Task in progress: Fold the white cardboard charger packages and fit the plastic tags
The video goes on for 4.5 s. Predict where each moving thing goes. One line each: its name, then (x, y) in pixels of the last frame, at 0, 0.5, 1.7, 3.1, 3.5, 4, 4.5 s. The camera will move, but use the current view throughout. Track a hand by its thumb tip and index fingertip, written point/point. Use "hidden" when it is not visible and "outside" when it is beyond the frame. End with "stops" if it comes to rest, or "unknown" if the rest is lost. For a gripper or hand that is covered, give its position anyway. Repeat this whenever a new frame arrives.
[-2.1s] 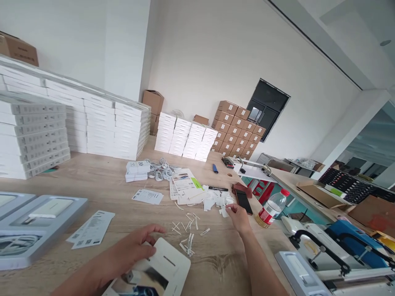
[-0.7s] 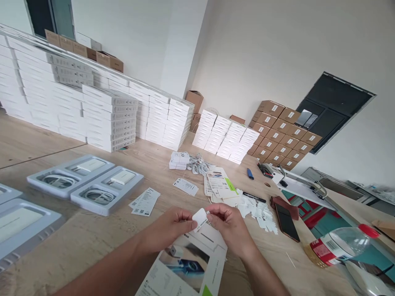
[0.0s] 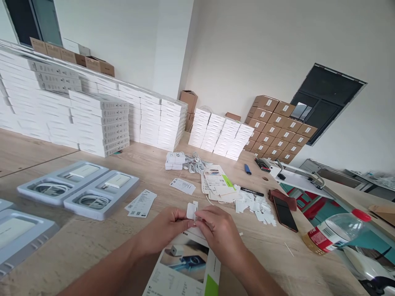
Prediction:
white cardboard charger package: (185, 265) (190, 266) (191, 266) (186, 257) (186, 264) (188, 258) (189, 257)
white plastic hang tag: (192, 211) (190, 213) (191, 216) (191, 213) (194, 216) (205, 202) (195, 211)
left hand: (198, 222)/(198, 232) (196, 225)/(195, 237) (196, 227)/(189, 242) (190, 221)/(187, 224) (192, 227)/(191, 232) (194, 213)/(192, 226) (194, 213)/(189, 226)
right hand: (199, 220)/(192, 218) (200, 222)/(190, 226) (202, 228)/(195, 237) (234, 214)/(229, 221) (205, 222)/(199, 218) (213, 209)/(209, 210) (205, 211)/(204, 209)

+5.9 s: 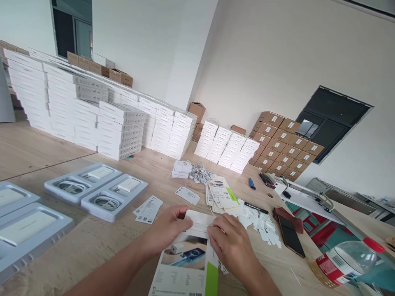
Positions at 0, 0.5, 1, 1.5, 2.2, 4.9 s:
white cardboard charger package: (186, 258) (191, 255) (193, 257) (193, 257) (191, 259) (204, 223)
left hand: (196, 223)/(198, 224) (198, 229)/(199, 225) (200, 232)/(200, 228) (203, 225)/(198, 228) (200, 223)/(193, 226) (192, 203)/(188, 194)
right hand: (213, 228)/(212, 238) (212, 231)/(210, 214) (212, 232)/(211, 216) (212, 228)/(213, 218) (213, 226)/(214, 223) (220, 211)/(221, 193)

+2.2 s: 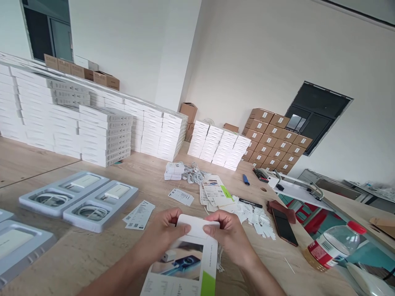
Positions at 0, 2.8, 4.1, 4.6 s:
white cardboard charger package: (183, 263) (196, 225) (189, 244) (188, 247)
left hand: (191, 226)/(185, 229) (183, 205)/(180, 196) (187, 214)/(191, 210) (187, 217)/(191, 223)
right hand: (204, 227)/(206, 224) (211, 211)/(213, 192) (209, 217)/(208, 215) (208, 218)/(205, 215)

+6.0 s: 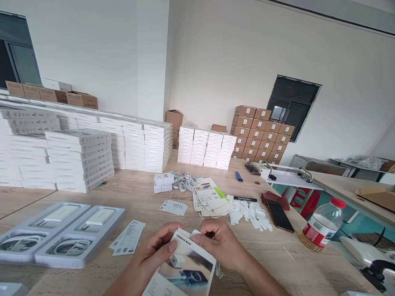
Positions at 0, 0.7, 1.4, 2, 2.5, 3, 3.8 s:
white cardboard charger package: (183, 270) (178, 261) (181, 272) (191, 278) (182, 262) (195, 265) (164, 239)
white plastic hang tag: (196, 234) (189, 221) (192, 234) (197, 239) (189, 219) (195, 223) hidden
left hand: (177, 239)/(182, 228) (168, 229)/(171, 221) (174, 244)/(178, 235) (178, 253)/(183, 240) (170, 235)/(173, 224) (180, 238)/(181, 233) (133, 239)/(156, 217)
right hand: (193, 235)/(200, 247) (201, 225)/(196, 222) (195, 234)/(191, 244) (196, 237)/(199, 249) (206, 225)/(198, 218) (212, 214)/(205, 220) (139, 246)/(132, 229)

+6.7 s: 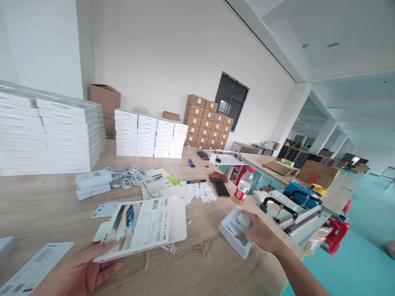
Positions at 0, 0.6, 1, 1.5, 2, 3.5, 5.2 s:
white cardboard charger package: (142, 226) (133, 216) (150, 239) (133, 266) (133, 269) (128, 283) outside
white plastic hang tag: (102, 232) (86, 240) (113, 274) hidden hidden hidden hidden
plastic tray with charger and cable: (238, 230) (166, 198) (180, 204) hidden hidden hidden hidden
left hand: (116, 245)/(117, 227) (117, 239)/(112, 220) (101, 254)/(134, 241) (123, 252)/(125, 224) (122, 244)/(123, 224) (124, 254)/(134, 237) outside
right hand: (242, 232)/(239, 209) (171, 207)/(177, 188) (179, 212)/(180, 200) (163, 230)/(159, 223) (163, 224)/(160, 245) (155, 242)/(146, 252) unknown

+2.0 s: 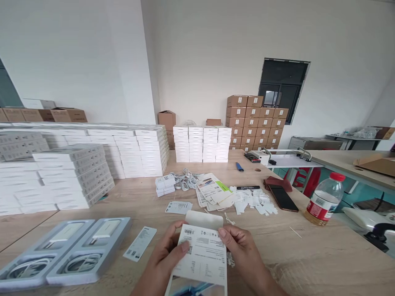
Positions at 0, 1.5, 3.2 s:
white cardboard charger package: (200, 263) (198, 276) (114, 175)
left hand: (190, 238)/(188, 219) (192, 247)/(197, 232) (110, 192)/(98, 173)
right hand: (221, 228)/(220, 248) (215, 244)/(209, 251) unknown

